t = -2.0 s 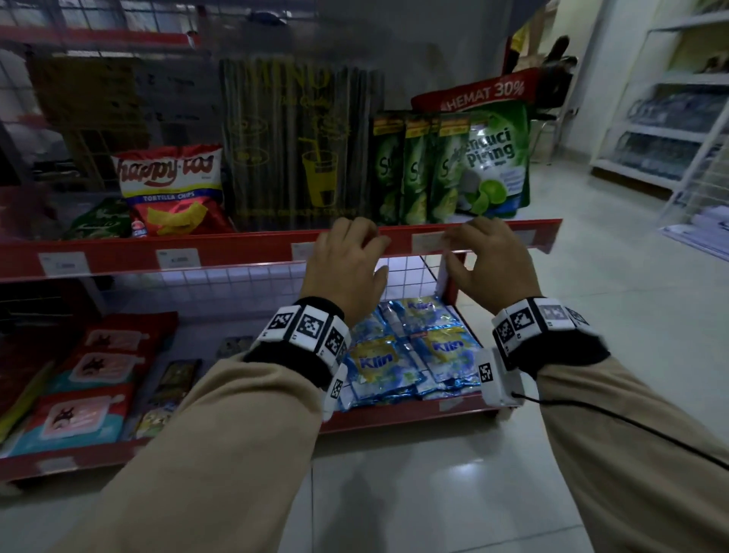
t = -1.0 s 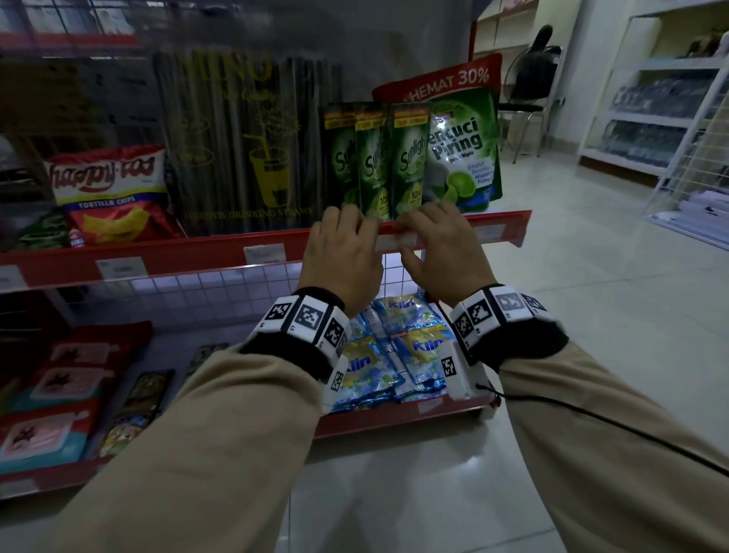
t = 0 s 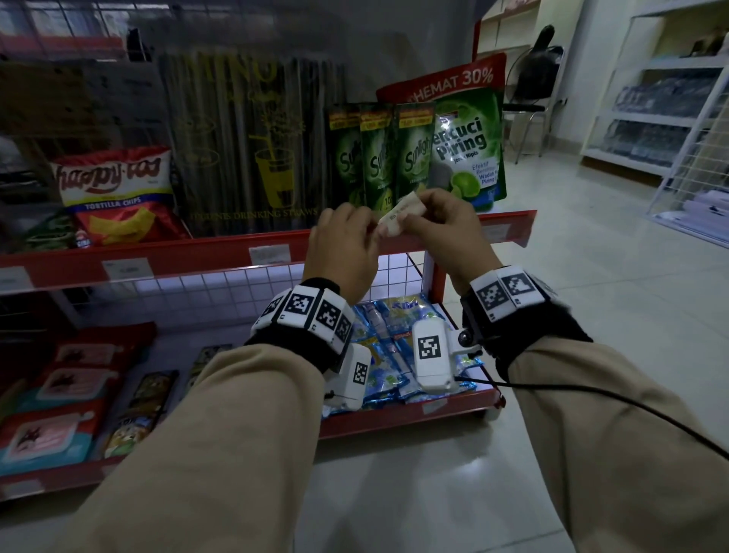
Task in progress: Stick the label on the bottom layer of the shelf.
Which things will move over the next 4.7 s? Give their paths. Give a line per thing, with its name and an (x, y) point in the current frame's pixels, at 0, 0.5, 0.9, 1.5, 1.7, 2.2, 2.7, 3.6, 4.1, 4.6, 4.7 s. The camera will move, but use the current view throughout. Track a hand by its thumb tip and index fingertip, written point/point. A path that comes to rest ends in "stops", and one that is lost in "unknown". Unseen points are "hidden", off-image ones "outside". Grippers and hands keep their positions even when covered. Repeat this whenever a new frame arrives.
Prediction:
cream paper price label: (401, 213) (396, 220) (400, 217) (403, 243) (402, 244) (396, 242) stops
white paper price label: (496, 233) (496, 233) (496, 233) (496, 233) (496, 233) (496, 233) (496, 233) (498, 231) (481, 202) (478, 217) (494, 206)
left hand: (381, 226)/(372, 226) (382, 224)/(370, 229) (389, 226)/(377, 219) (383, 235)/(377, 231) (382, 236)/(379, 230) (377, 238)/(376, 230) (427, 245)/(426, 222) (456, 231)/(458, 220) (471, 217)/(456, 199) (466, 218)/(454, 213) (473, 225)/(460, 211)
right hand: (404, 218)/(404, 206) (408, 218)/(404, 210) (421, 212)/(413, 209) (422, 235)/(420, 229) (422, 235)/(420, 229) (436, 236)/(434, 226) (485, 232)/(481, 222) (486, 232)/(481, 224) (485, 215)/(490, 194) (495, 206)/(488, 199) (512, 199)/(502, 191)

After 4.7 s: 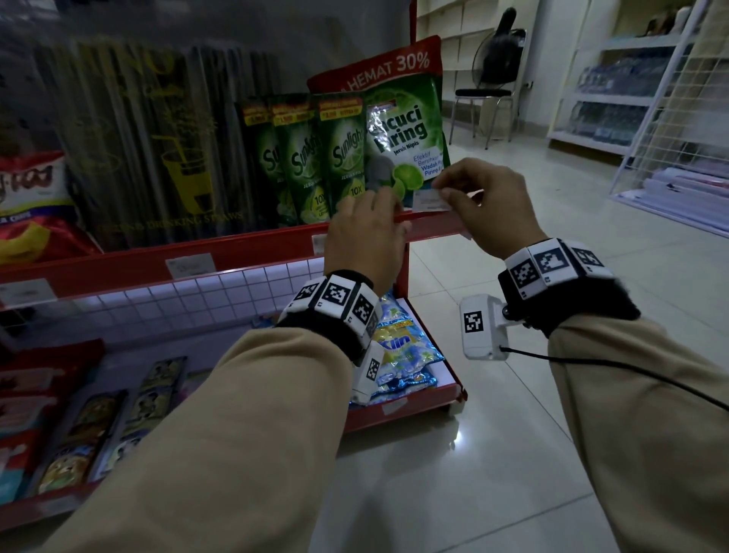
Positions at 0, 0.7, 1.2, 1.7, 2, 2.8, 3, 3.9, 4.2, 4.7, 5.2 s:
white paper price label: (429, 200) (440, 219) (434, 225) (432, 227) (434, 227) (435, 220) (435, 220) (435, 220) (435, 220) hidden hidden
left hand: (408, 221)/(396, 206) (423, 220)/(419, 203) (423, 216)/(414, 215) (419, 218)/(414, 212) (419, 218)/(414, 212) (393, 273)/(404, 230) (392, 333)/(405, 298) (385, 443)/(383, 398) (388, 448)/(382, 401) (382, 445)/(379, 402) (376, 437)/(379, 408)
right hand: (446, 191)/(436, 184) (457, 205)/(444, 201) (450, 220)/(444, 212) (450, 222)/(445, 215) (451, 221)/(446, 215) (451, 247)/(450, 226) (445, 312)/(441, 301) (452, 402)/(455, 376) (446, 407)/(451, 381) (438, 418)/(440, 394) (412, 427)/(399, 406)

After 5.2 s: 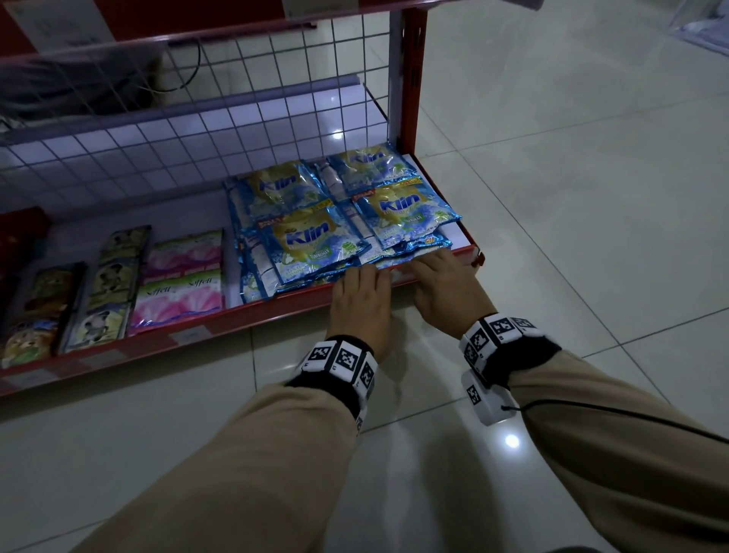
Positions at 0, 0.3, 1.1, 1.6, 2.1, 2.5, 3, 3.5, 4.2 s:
small white price label: (402, 274) (402, 274) (393, 255) (378, 274) (379, 284) (377, 279) (373, 278) (377, 286) (374, 285)
left hand: (381, 304)/(385, 274) (381, 305)/(382, 274) (374, 280)/(365, 260) (374, 278)/(369, 286) (383, 284)/(365, 291) (361, 277)/(364, 276) (362, 284)/(361, 270) (363, 287)/(357, 284) (354, 291)/(355, 285)
right hand: (422, 292)/(408, 270) (415, 286)/(406, 269) (398, 265)/(401, 256) (374, 277)/(378, 267) (382, 282)/(378, 274) (394, 266)/(387, 262) (389, 270)/(381, 267) (387, 286)/(388, 279) (389, 282)/(386, 277)

